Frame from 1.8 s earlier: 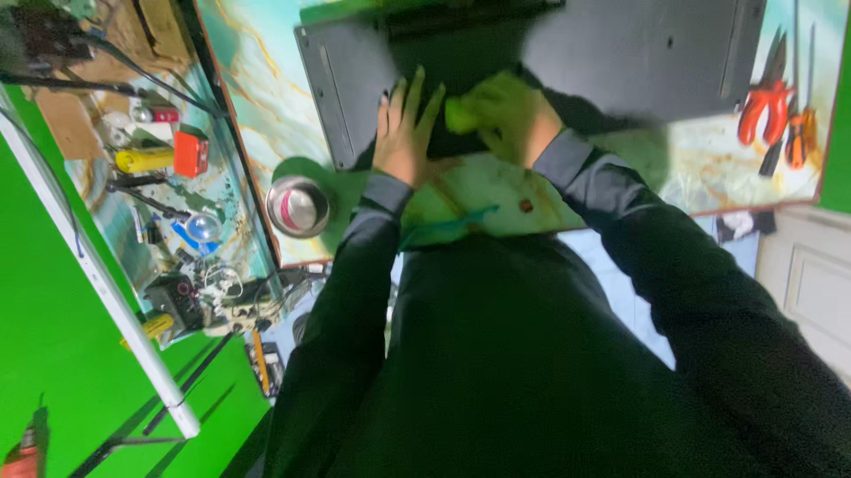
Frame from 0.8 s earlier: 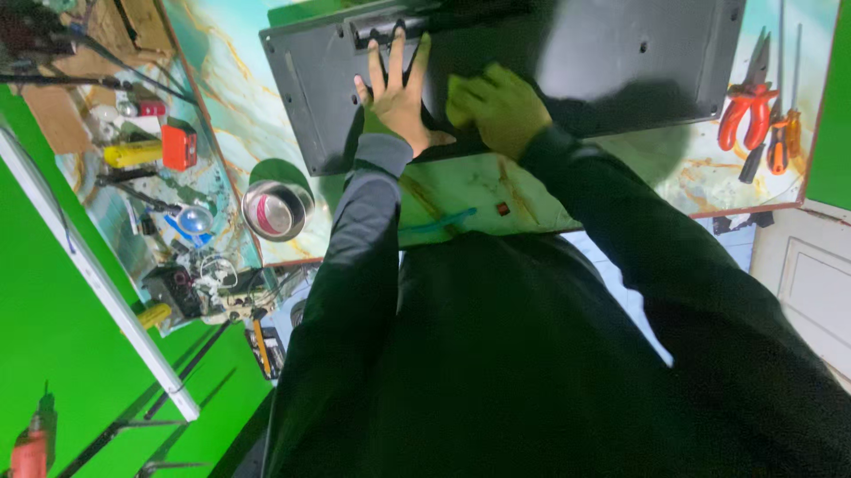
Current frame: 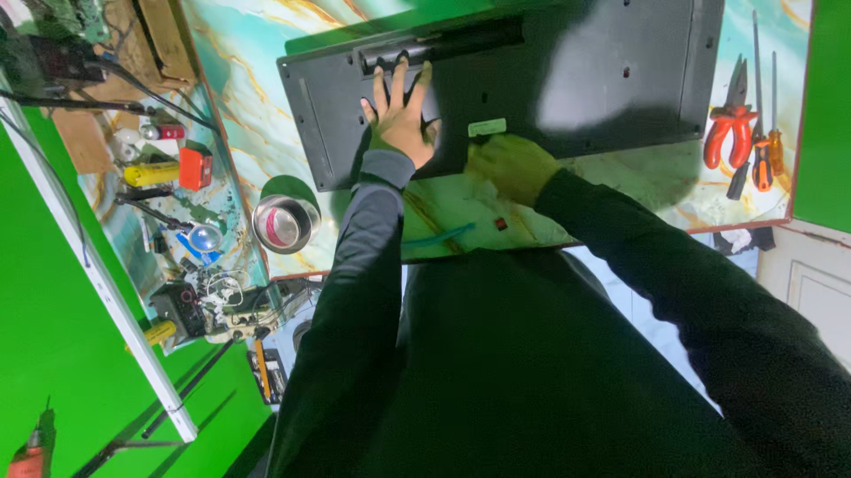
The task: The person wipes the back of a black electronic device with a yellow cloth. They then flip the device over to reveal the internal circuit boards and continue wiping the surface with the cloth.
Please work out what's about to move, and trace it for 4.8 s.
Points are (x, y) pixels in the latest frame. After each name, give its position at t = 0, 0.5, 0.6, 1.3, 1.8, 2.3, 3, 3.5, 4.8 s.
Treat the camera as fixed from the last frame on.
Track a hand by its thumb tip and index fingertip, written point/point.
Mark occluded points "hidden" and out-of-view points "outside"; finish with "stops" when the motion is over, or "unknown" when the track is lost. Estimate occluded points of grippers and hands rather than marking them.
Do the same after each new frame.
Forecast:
yellow sponge cloth: (476, 162) (486, 119) (486, 168) (445, 147) (396, 76) (380, 70) (383, 80) (377, 61) (381, 80)
left hand: (435, 130)/(426, 67) (454, 151)/(420, 70) (453, 152)/(419, 71) (415, 122)/(376, 58) (377, 118)/(327, 63) (383, 119)/(337, 65) (391, 133)/(344, 69) (390, 130)/(343, 66) (352, 101)/(318, 62)
right hand: (485, 180)/(467, 165) (502, 129)/(484, 111) (500, 170)/(479, 155) (460, 159)/(446, 130) (397, 82)/(400, 79) (410, 77)/(397, 56) (402, 90)/(396, 81) (400, 75)/(393, 57) (400, 95)/(403, 90)

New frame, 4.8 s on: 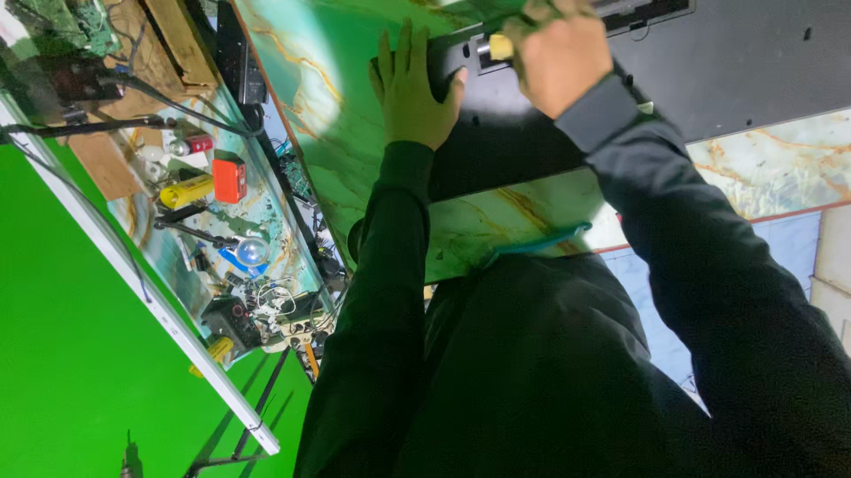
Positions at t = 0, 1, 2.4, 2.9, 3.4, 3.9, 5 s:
yellow sponge cloth: (503, 46) (505, 61) outside outside outside outside (589, 6)
left hand: (458, 76)/(419, 31) (479, 90)/(432, 23) (516, 33)/outside outside outside outside (557, 36)/(574, 9)
right hand: (528, 64)/(531, 56) (525, 63)/(515, 55) outside outside outside outside outside

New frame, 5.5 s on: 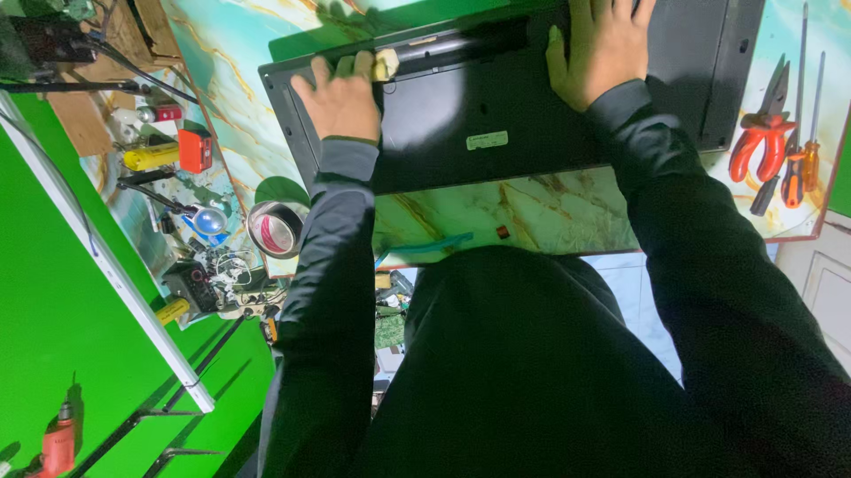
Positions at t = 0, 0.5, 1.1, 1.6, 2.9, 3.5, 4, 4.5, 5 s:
yellow sponge cloth: (384, 64) (514, 53) (514, 110) (534, 74) (543, 159) (566, 139) (561, 139) (561, 128) outside
left hand: (357, 87)/(364, 53) (508, 88)/(494, 51) (472, 94)/(465, 48) (477, 105)/(469, 47) (496, 129)/(497, 116) (540, 105)/(524, 37) (539, 109)/(522, 36) (529, 119)/(524, 42) (535, 115)/(521, 43)
right hand: (573, 39)/outside (521, 78)/(532, 11) (522, 133)/(511, 104) (537, 101)/(534, 62) (541, 174)/(559, 135) (575, 154)/(582, 118) (568, 161)/(573, 115) (574, 151)/(564, 114) (580, 21)/outside

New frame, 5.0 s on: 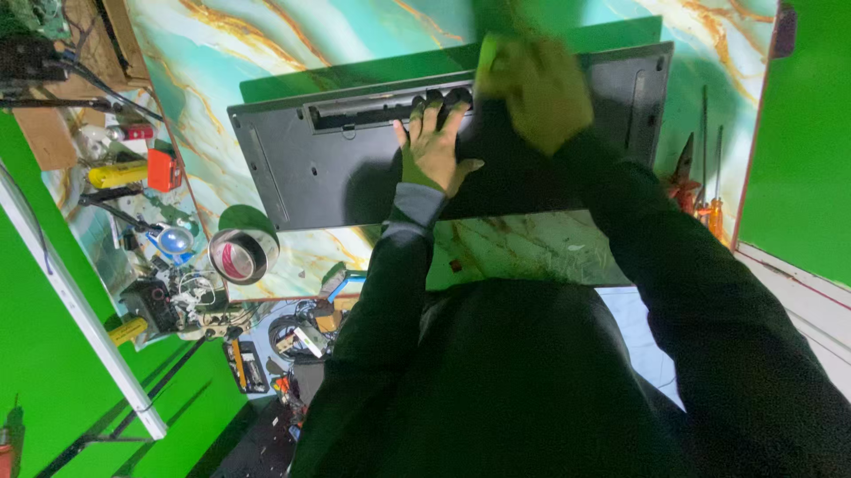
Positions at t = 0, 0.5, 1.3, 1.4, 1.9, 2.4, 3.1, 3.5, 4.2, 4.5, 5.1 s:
yellow sponge cloth: (493, 64) (502, 39) (481, 48) (476, 47) (484, 61) (504, 238) (486, 143) (472, 214) (515, 197) (522, 186) (535, 167)
left hand: (478, 165)/(463, 102) (480, 162)/(463, 99) (478, 162)/(454, 97) (478, 161)/(453, 95) (477, 159)/(454, 92) (470, 155)/(457, 89) (422, 163)/(422, 142) (431, 184)/(447, 156) (490, 160)/(490, 114) (498, 165)/(492, 117) (500, 158)/(481, 122)
right hand: (512, 89)/(507, 63) (514, 66)/(525, 24) (504, 73)/(490, 43) (504, 69)/(487, 47) (516, 86)/(505, 56) (516, 240)/(493, 217) (502, 162)/(500, 127) (488, 223)/(478, 211) (532, 211)/(526, 185) (540, 198)/(535, 168) (554, 183)/(538, 161)

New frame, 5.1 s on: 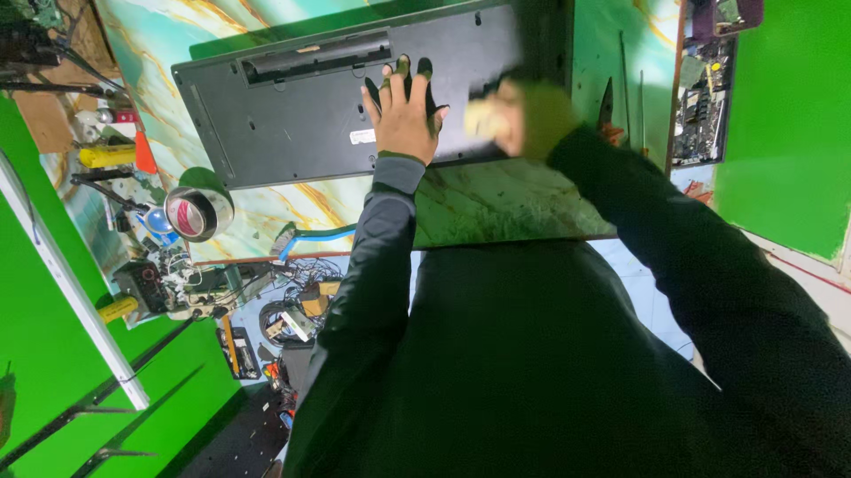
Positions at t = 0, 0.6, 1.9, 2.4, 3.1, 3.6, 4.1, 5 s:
yellow sponge cloth: (483, 118) (492, 144) (505, 156) (506, 108) (499, 8) (522, 4) (532, 123) (540, 120)
left hand: (445, 107)/(424, 70) (456, 114)/(423, 77) (454, 115)/(420, 69) (475, 84)/(462, 41) (478, 86)/(465, 41) (478, 90)/(466, 44) (475, 88)/(462, 45) (468, 83)/(457, 37)
right hand: (502, 135)/(485, 113) (507, 156)/(507, 137) (522, 167)/(512, 151) (522, 118)/(526, 116) (516, 36)/(512, 28) (543, 22)/(540, 1) (539, 139)/(542, 106) (547, 129)/(562, 119)

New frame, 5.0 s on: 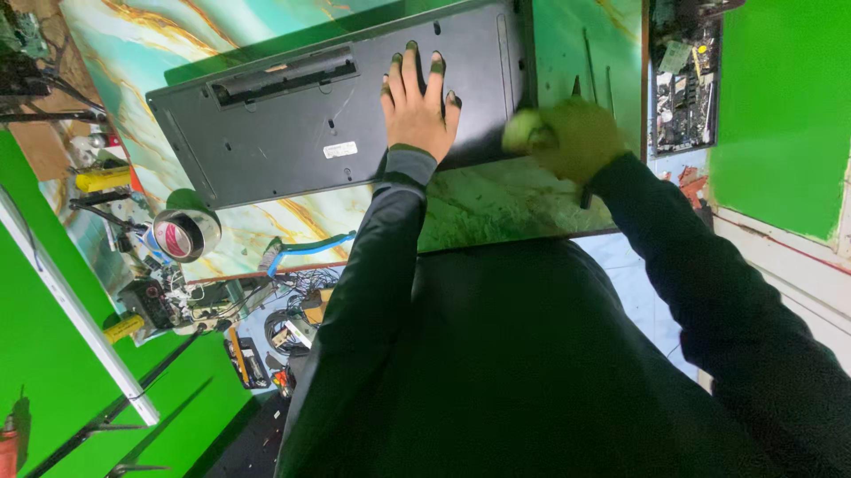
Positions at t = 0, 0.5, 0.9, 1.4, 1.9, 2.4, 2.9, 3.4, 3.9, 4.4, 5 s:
yellow sponge cloth: (523, 130) (513, 130) (497, 92) (476, 45) (395, 33) (321, 64) (239, 88) (208, 113) (247, 160) (316, 165) (390, 172)
left hand: (449, 96)/(433, 53) (488, 152)/(490, 138) (416, 114)/(403, 74) (361, 99)/(339, 60) (318, 83)/(303, 52) (306, 101)/(252, 62) (283, 110)/(199, 94) (214, 135)/(171, 111) (203, 151)/(193, 134) (280, 172)/(276, 156) (373, 185)/(366, 158)
right hand: (530, 138)/(545, 127) (511, 140)/(529, 128) unknown

